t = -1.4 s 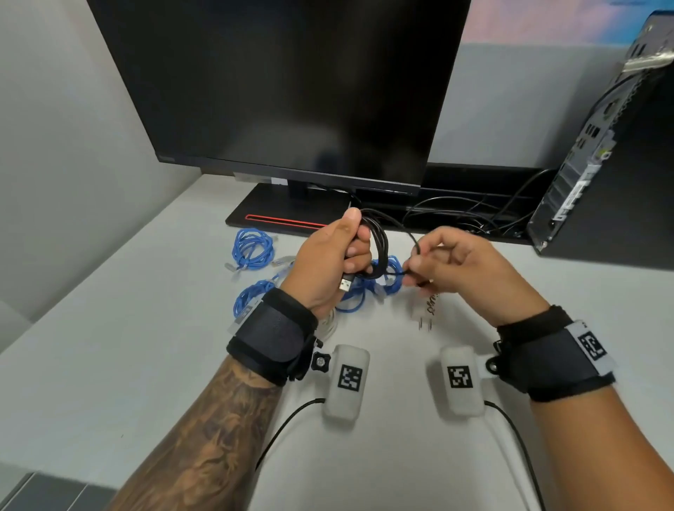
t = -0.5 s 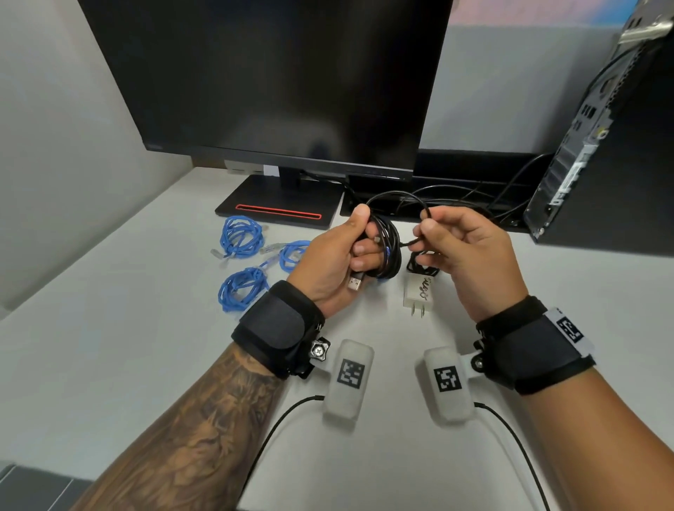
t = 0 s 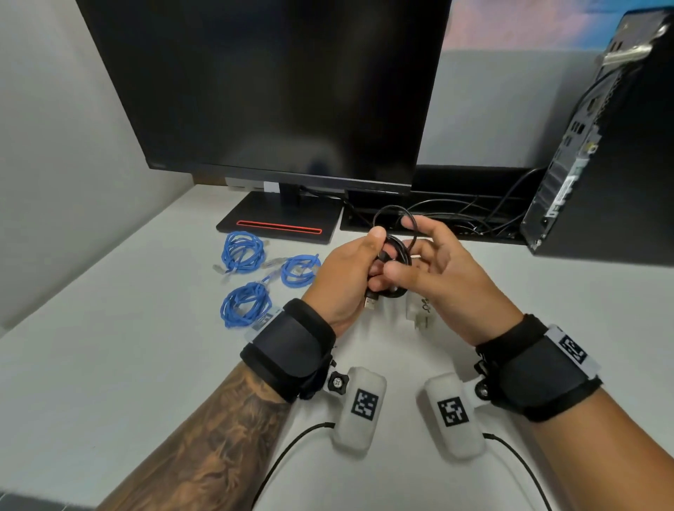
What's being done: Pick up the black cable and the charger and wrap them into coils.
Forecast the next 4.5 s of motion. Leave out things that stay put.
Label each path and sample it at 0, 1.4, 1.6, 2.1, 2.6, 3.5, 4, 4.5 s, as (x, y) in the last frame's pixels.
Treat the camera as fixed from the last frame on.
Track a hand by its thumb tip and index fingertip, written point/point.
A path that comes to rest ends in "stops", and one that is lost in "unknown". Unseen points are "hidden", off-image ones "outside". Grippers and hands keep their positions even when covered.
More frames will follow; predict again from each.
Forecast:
black USB cable: (396, 263) (414, 298) (414, 293) (404, 290) (391, 262) (405, 260) (411, 275) (406, 276)
left hand: (379, 228)/(395, 257) (423, 260)/(424, 277) (413, 257)/(414, 277) (400, 258)/(418, 267) (379, 231)/(400, 236) (392, 241)/(409, 241) (394, 244)/(411, 242) (411, 262)/(419, 250)
right hand: (387, 267)/(400, 225) (458, 212)/(452, 217) (424, 232)/(411, 231) (451, 219)/(435, 225) (412, 249)/(401, 243) (385, 286)/(395, 220) (408, 239)/(406, 235) (429, 234)/(416, 240)

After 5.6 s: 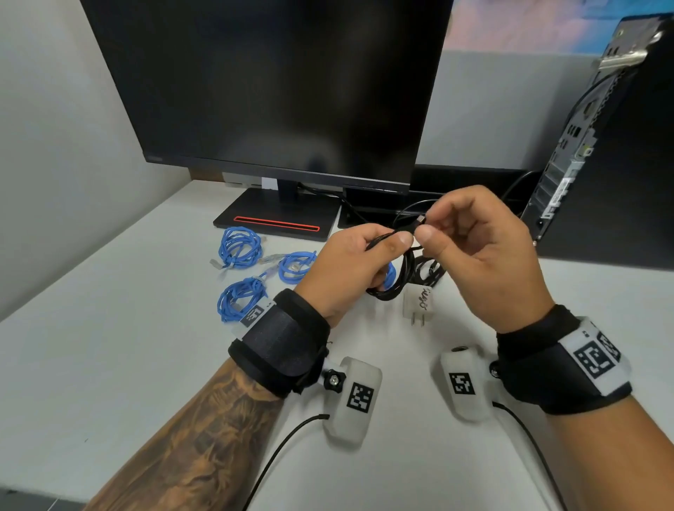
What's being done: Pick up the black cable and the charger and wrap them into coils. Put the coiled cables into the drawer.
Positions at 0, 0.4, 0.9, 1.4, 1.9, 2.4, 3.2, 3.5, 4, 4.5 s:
black USB cable: (398, 271) (406, 281) (403, 251) (411, 261) (408, 258) (375, 328) hidden hidden hidden hidden
left hand: (404, 238)/(408, 250) (408, 229)/(418, 254) (390, 232)/(408, 225) (399, 244)/(409, 228) (405, 221)/(405, 225) (386, 305)/(373, 291) outside outside outside outside
right hand: (422, 229)/(429, 217) (422, 228)/(418, 234) (448, 216)/(453, 207) (394, 251)/(408, 222) (426, 225)/(433, 225) (431, 282)/(427, 274) (277, 493)/(282, 476) outside/(253, 510) outside outside

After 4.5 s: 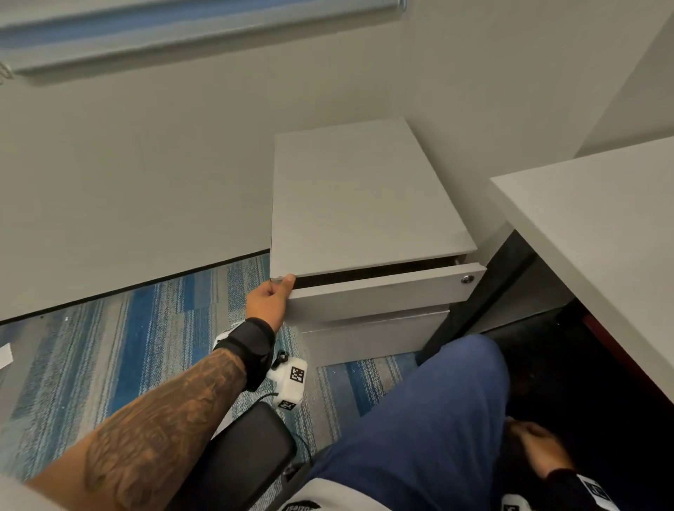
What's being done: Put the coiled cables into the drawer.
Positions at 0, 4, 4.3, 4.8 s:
coiled blue cable: hidden outside outside (427, 324)
white top cabinet drawer: (384, 292) (406, 402) stops
left hand: (292, 272)/(288, 298) outside outside (426, 316)/(429, 313)
right hand: (507, 425)/(505, 428) (606, 508)/outside outside outside

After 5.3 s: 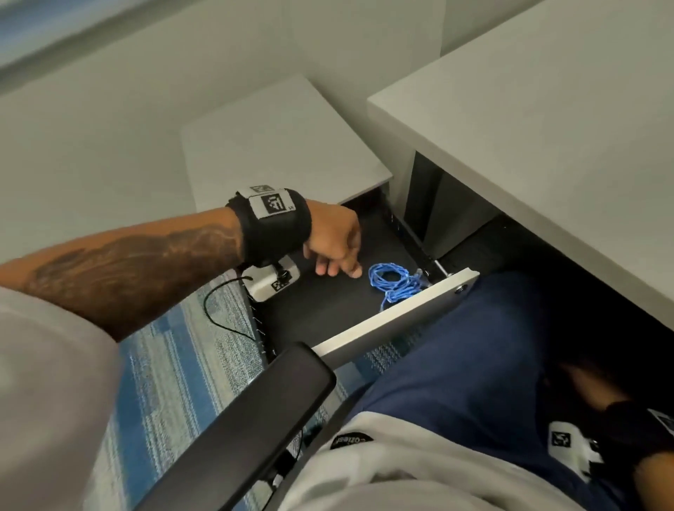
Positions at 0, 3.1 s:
left hand: (359, 273)/(342, 272) (374, 241)/(376, 224)
right hand: (553, 369)/(544, 369) (574, 377)/(564, 372)

